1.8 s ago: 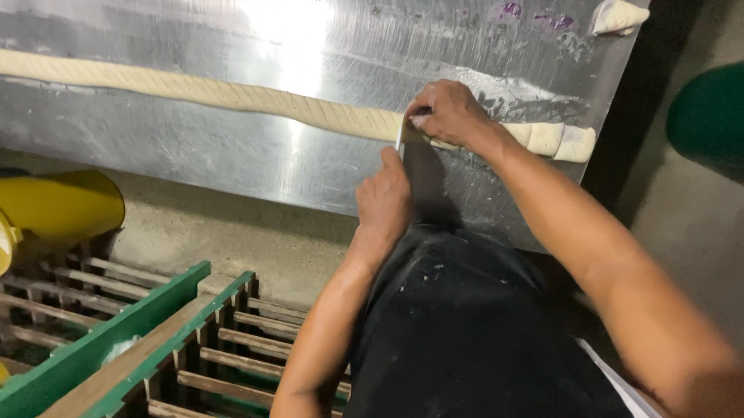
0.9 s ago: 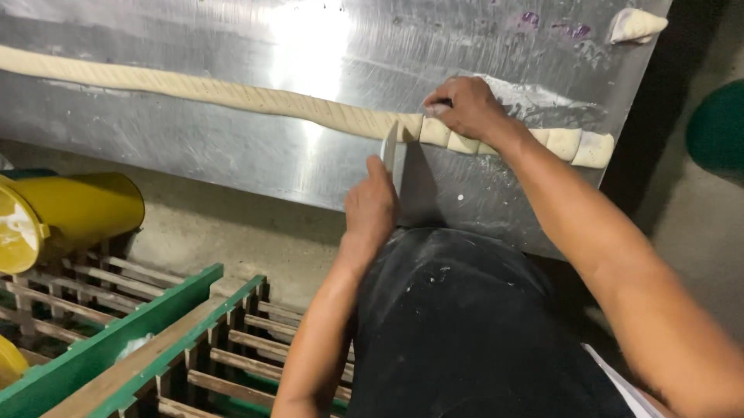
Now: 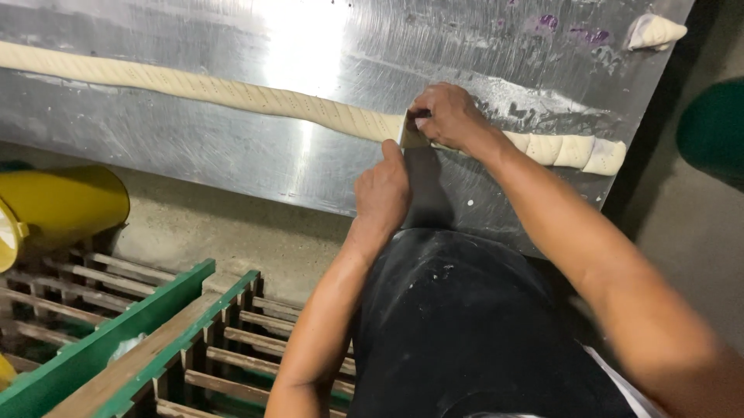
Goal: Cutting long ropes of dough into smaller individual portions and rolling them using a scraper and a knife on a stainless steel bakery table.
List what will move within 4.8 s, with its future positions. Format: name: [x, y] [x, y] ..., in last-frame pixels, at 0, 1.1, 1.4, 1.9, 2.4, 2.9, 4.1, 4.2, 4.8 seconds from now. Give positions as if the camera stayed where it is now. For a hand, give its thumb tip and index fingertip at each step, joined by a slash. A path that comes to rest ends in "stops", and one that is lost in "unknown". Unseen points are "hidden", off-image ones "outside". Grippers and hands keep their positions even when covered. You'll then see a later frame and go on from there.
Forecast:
white plastic dough scraper: [403, 134] [367, 139] [367, 136] [369, 120] [371, 131] [282, 140] [335, 128] [340, 112] [326, 152]
small knife blade: [421, 116] [399, 111] [394, 114] [389, 114] [391, 114] [440, 59] [360, 114] stops
left hand: [395, 165]/[390, 155] [365, 169]/[357, 167] [360, 170]/[356, 160] [364, 156]/[359, 145] [365, 164]/[360, 148] [287, 178]/[278, 160] [326, 157]/[324, 156] [328, 149]/[327, 146] [312, 181]/[309, 178]
right hand: [420, 124]/[413, 110] [393, 116]/[391, 107] [388, 119]/[383, 109] [388, 122]/[382, 111] [390, 118]/[385, 108] [423, 61]/[425, 47] [358, 118]/[351, 105] [361, 117]/[351, 105] [351, 114]/[353, 106]

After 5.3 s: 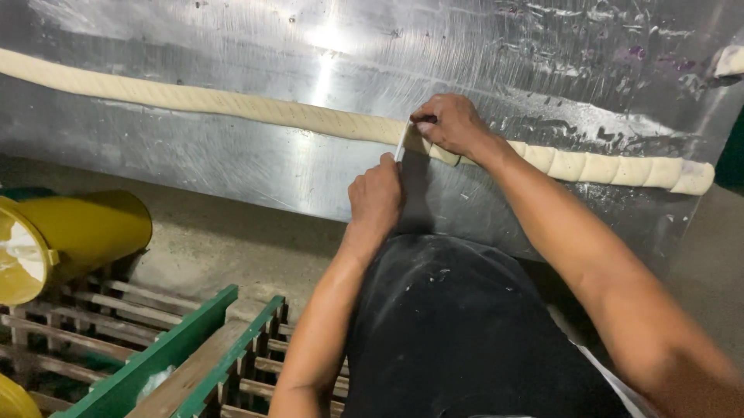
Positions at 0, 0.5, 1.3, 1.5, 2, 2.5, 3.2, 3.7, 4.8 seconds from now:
white plastic dough scraper: [402, 143] [407, 126] [357, 137] [365, 137] [369, 134] [377, 125] [339, 133] [339, 131] [345, 146]
small knife blade: [424, 122] [426, 124] [412, 115] [395, 116] [390, 118] [394, 117] [365, 112] stops
left hand: [398, 165]/[390, 171] [393, 160]/[393, 160] [360, 167]/[352, 166] [363, 162]/[355, 166] [367, 164]/[361, 163] [367, 155]/[366, 153] [334, 163]/[318, 131] [332, 161]/[323, 110] [335, 180]/[329, 133]
right hand: [420, 127]/[415, 117] [423, 129]/[416, 121] [404, 119]/[404, 111] [388, 120]/[387, 111] [387, 123]/[382, 113] [392, 122]/[387, 112] [359, 118]/[357, 107] [355, 119]/[353, 110] [358, 121]/[358, 112]

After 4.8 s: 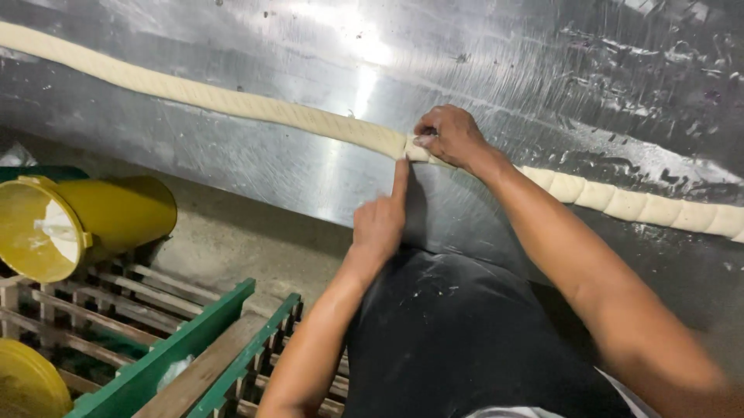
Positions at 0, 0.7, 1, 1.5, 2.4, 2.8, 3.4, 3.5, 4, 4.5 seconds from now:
white plastic dough scraper: [407, 168] [372, 142] [377, 144] [381, 126] [340, 135] [342, 134] [341, 81] [333, 67] [249, 162] [267, 154]
small knife blade: [425, 137] [395, 132] [395, 134] [405, 128] [368, 128] [363, 126] [372, 124] [369, 124] hidden hidden
long scored dough rope: [207, 96] [207, 96] [207, 96] [207, 96] [207, 96] [207, 96] [138, 76] [129, 70] [104, 74] [121, 85]
left hand: [392, 200]/[394, 154] [362, 172]/[357, 123] [366, 174]/[363, 126] [378, 157]/[379, 115] [329, 168]/[326, 156] [330, 166]/[327, 155] [353, 106]/[347, 101] [332, 102]/[322, 89] [243, 158]/[224, 152] [265, 161]/[250, 152]
right hand: [418, 142]/[419, 133] [388, 136]/[389, 126] [389, 137]/[387, 128] [400, 134]/[399, 126] [361, 130]/[362, 121] [358, 131]/[358, 120] [371, 127]/[374, 120] [365, 129]/[366, 118] [320, 114]/[302, 78] [334, 148]/[328, 113]

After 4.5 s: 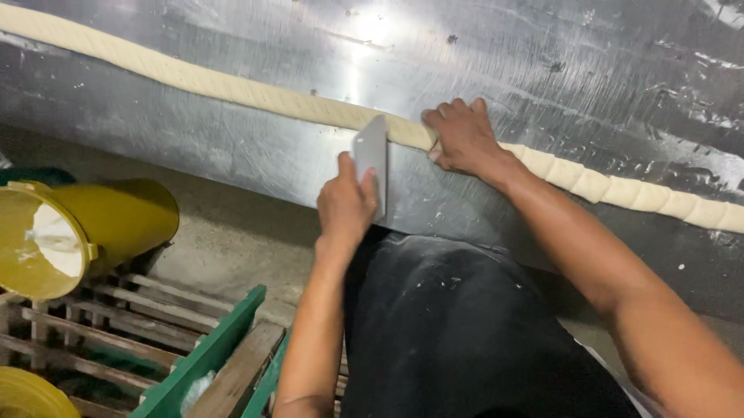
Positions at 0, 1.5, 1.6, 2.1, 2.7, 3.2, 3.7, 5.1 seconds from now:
white plastic dough scraper: [371, 163] [419, 118] [409, 135] [362, 131] [372, 121] [373, 128] [379, 106] [370, 134]
small knife blade: hidden [427, 127] [424, 125] [414, 115] [394, 117] [390, 117] [391, 119] hidden
long scored dough rope: [216, 85] [158, 63] stops
left hand: [370, 170]/[351, 161] [411, 147]/[407, 141] [399, 167]/[394, 156] [358, 157]/[352, 150] [370, 147]/[360, 149] [365, 154]/[358, 152] [364, 140]/[361, 131] [360, 175]/[350, 118]
right hand: [429, 156]/[424, 119] [427, 131]/[426, 120] [420, 130]/[420, 120] [407, 121]/[406, 107] [385, 121]/[387, 112] [382, 122]/[382, 110] [385, 123]/[383, 110] [380, 135]/[382, 111]

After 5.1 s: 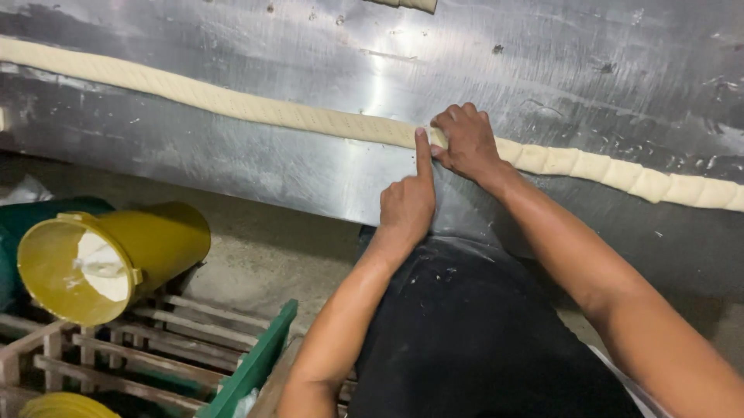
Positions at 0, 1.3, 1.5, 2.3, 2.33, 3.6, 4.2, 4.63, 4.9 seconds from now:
white plastic dough scraper: [429, 149] [384, 139] [384, 138] [399, 121] [398, 122] [353, 130] [364, 109] [354, 149] [331, 159]
small knife blade: hidden [429, 106] [413, 116] [409, 123] [408, 122] [373, 122] [381, 119] [374, 119] [374, 110]
left hand: [419, 190]/[410, 135] [371, 186]/[365, 126] [372, 184]/[367, 127] [384, 168]/[387, 114] [384, 170]/[386, 117] [345, 178]/[338, 121] [354, 156]/[350, 99] [342, 189]/[340, 135] [323, 212]/[313, 155]
right hand: [432, 148]/[433, 125] [420, 108]/[421, 96] [407, 120]/[407, 108] [403, 128]/[403, 118] [403, 129]/[402, 118] [367, 127]/[366, 116] [373, 122]/[372, 110] [367, 120]/[369, 114] [369, 114]/[367, 106]

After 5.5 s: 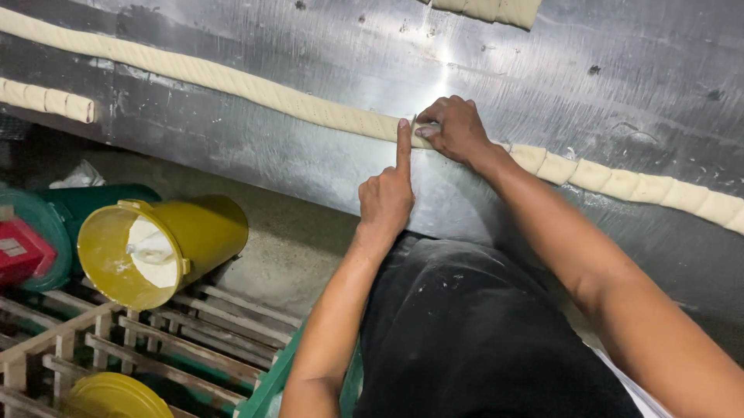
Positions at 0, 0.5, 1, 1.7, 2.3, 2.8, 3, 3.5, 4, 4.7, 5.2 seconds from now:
white plastic dough scraper: [412, 134] [422, 122] [400, 176] [332, 148] [353, 126] [372, 124] [371, 123] [370, 126] [381, 103] [336, 131] [341, 118]
small knife blade: [427, 128] [433, 124] [431, 125] [424, 116] [419, 107] [392, 123] [407, 108] [389, 123] [394, 120] [386, 113] [365, 118]
long scored dough rope: [209, 74] [209, 74] [211, 70] [184, 67] [149, 51] stops
left hand: [399, 183]/[399, 124] [405, 165]/[408, 108] [386, 218]/[390, 163] [337, 169]/[303, 129] [347, 170]/[333, 114] [364, 174]/[356, 116] [362, 173]/[352, 113] [363, 175]/[355, 114] [370, 152]/[365, 97] [331, 177]/[316, 119] [332, 165]/[323, 106]
right hand: [420, 133]/[419, 122] [426, 128]/[426, 119] [424, 126]/[424, 122] [397, 151]/[385, 110] [411, 115]/[415, 92] [387, 130]/[387, 117] [398, 111]/[400, 104] [386, 128]/[387, 117] [389, 128]/[389, 116] [379, 117]/[380, 103] [358, 124]/[360, 110]

